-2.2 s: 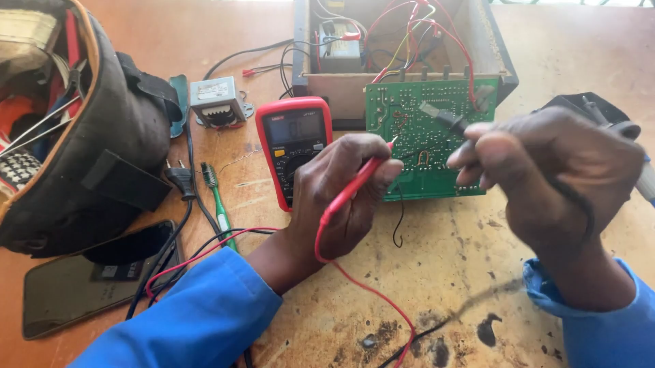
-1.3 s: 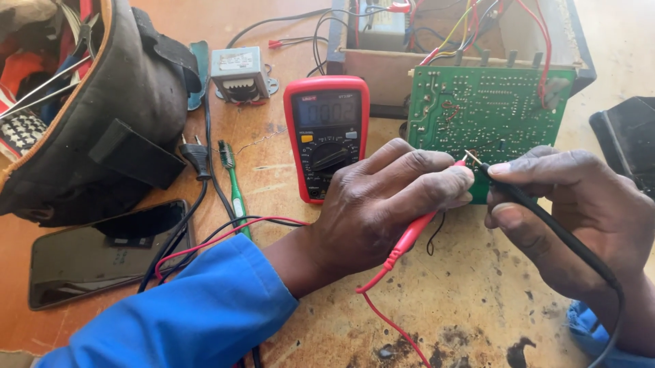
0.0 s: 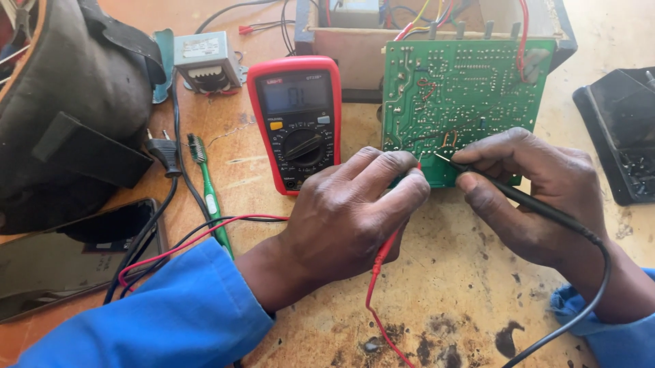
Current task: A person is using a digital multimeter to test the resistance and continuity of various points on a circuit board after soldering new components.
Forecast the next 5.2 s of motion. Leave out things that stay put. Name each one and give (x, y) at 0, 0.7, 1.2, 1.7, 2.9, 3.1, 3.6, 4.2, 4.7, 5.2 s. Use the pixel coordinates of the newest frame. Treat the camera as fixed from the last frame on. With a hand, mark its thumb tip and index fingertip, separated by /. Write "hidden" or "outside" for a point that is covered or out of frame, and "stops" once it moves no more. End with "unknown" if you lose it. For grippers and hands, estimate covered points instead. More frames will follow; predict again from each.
left hand: (416, 183)/(421, 181) (394, 188)/(418, 180) (392, 190)/(418, 183) (396, 193)/(418, 183) (390, 198)/(413, 185) (390, 197)/(411, 186) (395, 191)/(410, 185) (397, 194)/(409, 184) (395, 195)/(408, 187) (399, 191)/(406, 191)

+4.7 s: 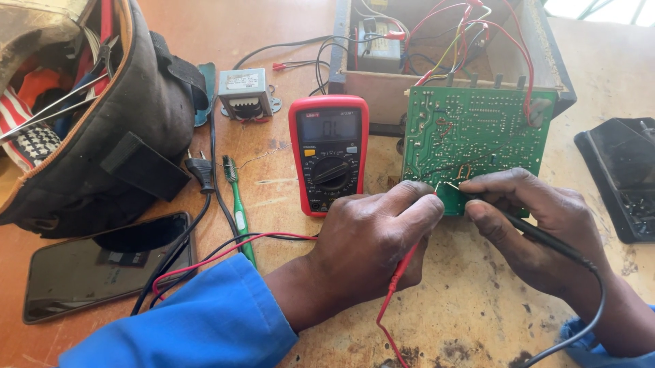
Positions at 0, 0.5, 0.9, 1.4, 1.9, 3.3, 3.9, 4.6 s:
left hand: (416, 223)/(428, 216) (419, 219)/(427, 219) (421, 220)/(426, 221) (418, 223)/(427, 218) (416, 222)/(428, 216) (416, 222)/(426, 217) (416, 221)/(429, 215) (422, 208)/(429, 209)

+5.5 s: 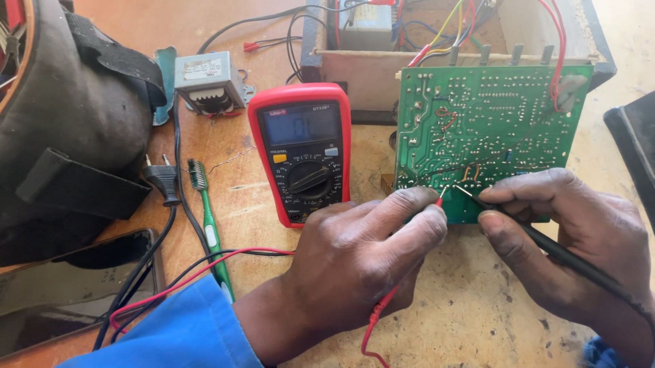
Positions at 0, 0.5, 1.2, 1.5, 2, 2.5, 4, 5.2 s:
red multimeter probe: (399, 285) (401, 271) (400, 270) (402, 264) (407, 264) (403, 266) (400, 281) (413, 280)
black multimeter probe: (542, 242) (545, 241) (549, 242) (572, 242) (563, 242) (563, 242) (546, 234) (557, 235)
left hand: (421, 225)/(440, 221) (420, 232)/(438, 220) (418, 229)/(434, 224) (426, 231)/(438, 226) (438, 232)/(445, 222) (432, 234)/(445, 220) (424, 226)/(445, 217) (444, 226)/(455, 223)
right hand: (486, 219)/(493, 195) (485, 218)/(486, 199) (484, 219)/(487, 201) (507, 212)/(509, 200) (498, 216)/(501, 202) (498, 214)/(501, 202) (490, 215)/(492, 197) (495, 210)/(501, 197)

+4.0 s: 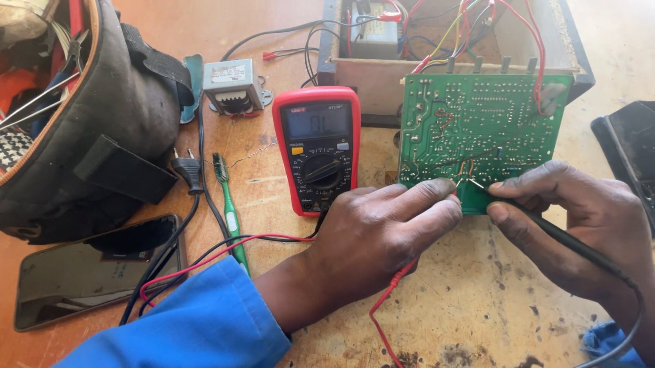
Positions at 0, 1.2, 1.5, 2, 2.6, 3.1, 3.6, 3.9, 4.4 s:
red multimeter probe: (412, 264) (424, 264) (430, 264) (430, 265) (434, 252) (454, 249) (450, 255) stops
black multimeter probe: (548, 226) (557, 227) (557, 226) (555, 225) (586, 218) (577, 219) (575, 218) (574, 216) (578, 214)
left hand: (435, 214)/(455, 206) (454, 215)/(463, 211) (455, 210)/(462, 210) (459, 208)/(462, 209) (457, 214)/(469, 205) (480, 201)/(487, 200) (484, 203)/(486, 202) (484, 201)/(482, 202) (479, 209)/(482, 205)
right hand: (496, 209)/(497, 193) (500, 204)/(506, 193) (500, 203)/(504, 193) (499, 204)/(504, 192) (524, 191)/(529, 185) (516, 192)/(517, 187) (516, 194)/(516, 187) (516, 193)/(515, 187) (517, 190)/(519, 180)

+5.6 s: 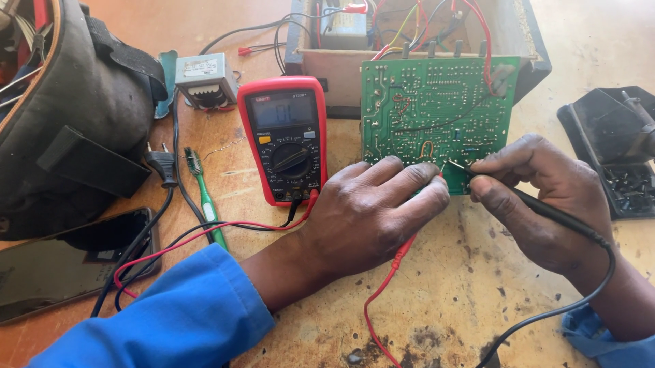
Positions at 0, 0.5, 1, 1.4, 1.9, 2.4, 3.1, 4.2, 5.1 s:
red multimeter probe: (410, 240) (420, 248) (439, 236) (436, 235) (437, 235) (436, 236) (436, 235) (417, 245) (412, 237)
black multimeter probe: (529, 201) (564, 193) (570, 191) (567, 191) (564, 188) (563, 189) (563, 188) (524, 216) (523, 209)
left hand: (438, 190)/(438, 188) (456, 200)/(454, 193) (466, 193)/(472, 185) (460, 197)/(469, 181) (459, 197)/(464, 181) (458, 194)/(464, 181) (458, 192)/(463, 181) (444, 207)/(448, 195) (441, 193)/(445, 182)
right hand: (478, 181)/(478, 171) (508, 175)/(508, 162) (506, 173)/(504, 165) (501, 173)/(504, 169) (504, 173)/(505, 166) (506, 173)/(509, 167) (505, 173)/(508, 167) (473, 189)/(477, 177) (474, 188)/(481, 177)

